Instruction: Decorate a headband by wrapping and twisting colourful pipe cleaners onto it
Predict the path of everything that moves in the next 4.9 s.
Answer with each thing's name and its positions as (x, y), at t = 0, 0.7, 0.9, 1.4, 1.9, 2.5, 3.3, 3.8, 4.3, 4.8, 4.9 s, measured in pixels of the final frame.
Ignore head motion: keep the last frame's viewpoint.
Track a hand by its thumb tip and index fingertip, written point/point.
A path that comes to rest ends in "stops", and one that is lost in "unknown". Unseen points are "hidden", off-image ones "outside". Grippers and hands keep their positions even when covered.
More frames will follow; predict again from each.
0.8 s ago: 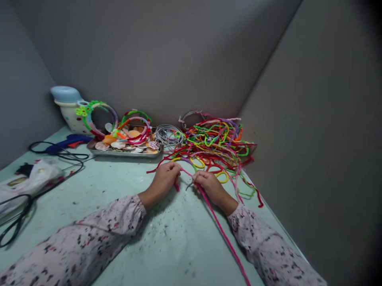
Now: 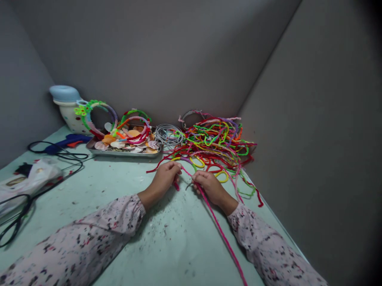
long pink pipe cleaner: (209, 208) (209, 208) (208, 208) (206, 208) (205, 209) (204, 208) (200, 208) (194, 209) stops
left hand: (183, 165)/(181, 171) (181, 167)/(179, 173) (182, 166)/(180, 172) (181, 166)/(179, 173) (182, 167)/(178, 174) (187, 166)/(184, 173) (179, 159)/(178, 164) (190, 171)/(186, 175) (191, 175)/(189, 177) (191, 174)/(186, 179) (189, 173)/(184, 178)
right hand: (194, 179)/(193, 183) (193, 180)/(192, 184) (192, 180)/(192, 185) (192, 182)/(191, 186) (191, 181)/(190, 186) (190, 177)/(190, 184) (188, 183)/(189, 185) (188, 183)/(187, 187) stops

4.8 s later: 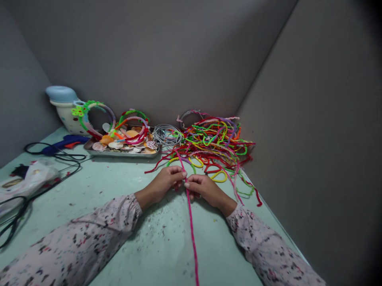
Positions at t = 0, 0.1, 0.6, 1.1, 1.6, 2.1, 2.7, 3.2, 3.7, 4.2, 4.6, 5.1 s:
left hand: (189, 174)/(184, 179) (187, 173)/(183, 178) (187, 173)/(182, 178) (187, 172)/(188, 175) (189, 175)/(189, 174) (188, 174)/(186, 174) (189, 172)/(186, 177) (188, 173)/(185, 179) (190, 175)/(185, 180) (189, 173)/(185, 179) (191, 174)/(185, 180) (194, 184)/(192, 180)
right hand: (185, 184)/(187, 189) (185, 185)/(186, 189) (186, 185)/(187, 189) (189, 177)/(189, 179) (188, 176)/(188, 176) (187, 177)/(186, 183) (185, 179)/(186, 184) (190, 175)/(189, 177) (191, 177)/(190, 180) (188, 177)/(189, 182) (188, 177)/(189, 180) (191, 176)/(191, 176)

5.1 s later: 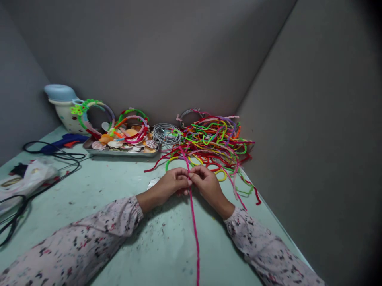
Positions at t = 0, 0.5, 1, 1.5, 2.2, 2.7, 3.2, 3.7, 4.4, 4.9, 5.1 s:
long pink pipe cleaner: (193, 210) (174, 208) (171, 208) (168, 210) (160, 203) (162, 200) (164, 198) stops
yellow-handled scissors: (219, 174) (219, 174) (219, 174) (219, 174) (208, 174) (213, 180) (209, 167) (189, 168) stops
left hand: (194, 182)/(191, 179) (191, 175)/(188, 178) (191, 176)/(188, 181) (194, 180)/(191, 178) (183, 169)/(183, 171) (180, 165)/(180, 167) (181, 164)/(180, 165) (180, 167)/(180, 170) (183, 168)/(185, 170) stops
right hand: (190, 175)/(190, 175) (192, 174)/(191, 173) (192, 170)/(191, 172) (193, 169)/(195, 177) (216, 175)/(203, 167) (224, 185)/(212, 176) (209, 171)/(206, 158) (193, 180)/(191, 165) stops

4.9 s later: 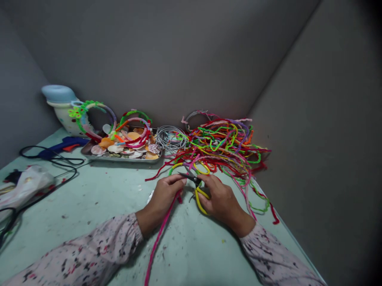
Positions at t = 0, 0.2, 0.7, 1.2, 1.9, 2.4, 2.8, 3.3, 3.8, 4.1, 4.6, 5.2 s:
long pink pipe cleaner: (167, 216) (167, 216) (166, 217) (166, 218) (166, 217) (166, 217) (166, 217) (166, 217) (165, 218) (165, 217) (165, 217) (180, 223)
yellow-handled scissors: (198, 187) (198, 187) (198, 187) (198, 187) (198, 188) (199, 187) (199, 187) (199, 187) (200, 188) (200, 188) (212, 180) (214, 179)
left hand: (188, 180)/(190, 178) (188, 180)/(190, 179) (188, 181)/(190, 180) (189, 181)/(189, 181) (188, 179)/(188, 175) (189, 180)/(191, 177) (189, 180)/(191, 181) (189, 181)/(189, 185) (189, 180)/(189, 184) (189, 180)/(190, 178) (191, 182)/(193, 178) (203, 194)/(202, 198)
right hand: (201, 193)/(198, 177) (201, 193)/(197, 177) (202, 194)/(197, 178) (202, 194)/(196, 179) (202, 194)/(197, 179) (202, 194)/(199, 177) (202, 193)/(199, 177) (203, 195)/(199, 179) (204, 195)/(199, 180) (203, 193)/(199, 179) (204, 181)/(210, 169) (203, 184)/(208, 172)

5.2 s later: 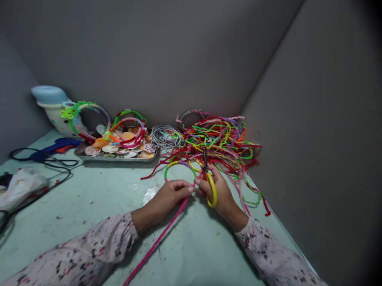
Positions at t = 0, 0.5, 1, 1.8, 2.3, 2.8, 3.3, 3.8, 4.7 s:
long pink pipe cleaner: (175, 218) (175, 213) (180, 201) (179, 199) (185, 201) (196, 187) (203, 182) (189, 165) (189, 165)
yellow-handled scissors: (208, 175) (216, 170) (226, 166) (227, 165) (212, 172) (224, 166) (231, 163) (198, 185) (195, 185)
left hand: (196, 190)/(196, 194) (195, 195)/(195, 192) (193, 192)/(195, 191) (191, 189)/(193, 187) (195, 193)/(195, 192) (195, 194)/(195, 192) (194, 191)/(193, 194) (184, 180)/(184, 179) (184, 182)/(186, 175)
right hand: (197, 180)/(201, 168) (204, 174)/(208, 166) (214, 166)/(220, 161) (214, 166)/(221, 160) (200, 176)/(205, 165) (212, 168)/(217, 160) (219, 162)/(226, 157) (200, 188)/(197, 173) (200, 190)/(194, 176)

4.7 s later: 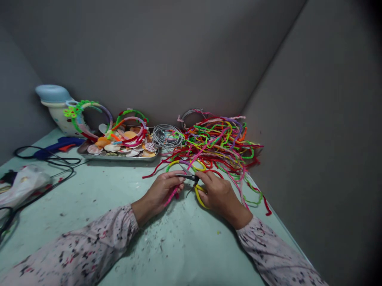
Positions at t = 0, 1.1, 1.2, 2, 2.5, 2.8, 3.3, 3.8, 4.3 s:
long pink pipe cleaner: (191, 164) (191, 163) (191, 163) (193, 162) (203, 170) (198, 169) (193, 165) stops
yellow-handled scissors: (196, 184) (196, 184) (196, 184) (202, 180) (208, 178) (213, 175) (227, 184) (225, 185) (201, 184)
left hand: (186, 180)/(188, 174) (187, 180)/(188, 176) (187, 180)/(187, 177) (185, 178)/(187, 172) (197, 190)/(196, 192) (189, 181)/(192, 185) (183, 177)/(184, 180) (186, 177)/(185, 182) (187, 179)/(186, 176)
right hand: (201, 189)/(195, 175) (201, 190)/(195, 177) (202, 189)/(195, 178) (200, 182)/(201, 170) (196, 181)/(202, 167) (207, 180)/(208, 167) (232, 187)/(226, 179) (226, 189)/(224, 181) (200, 190)/(197, 175)

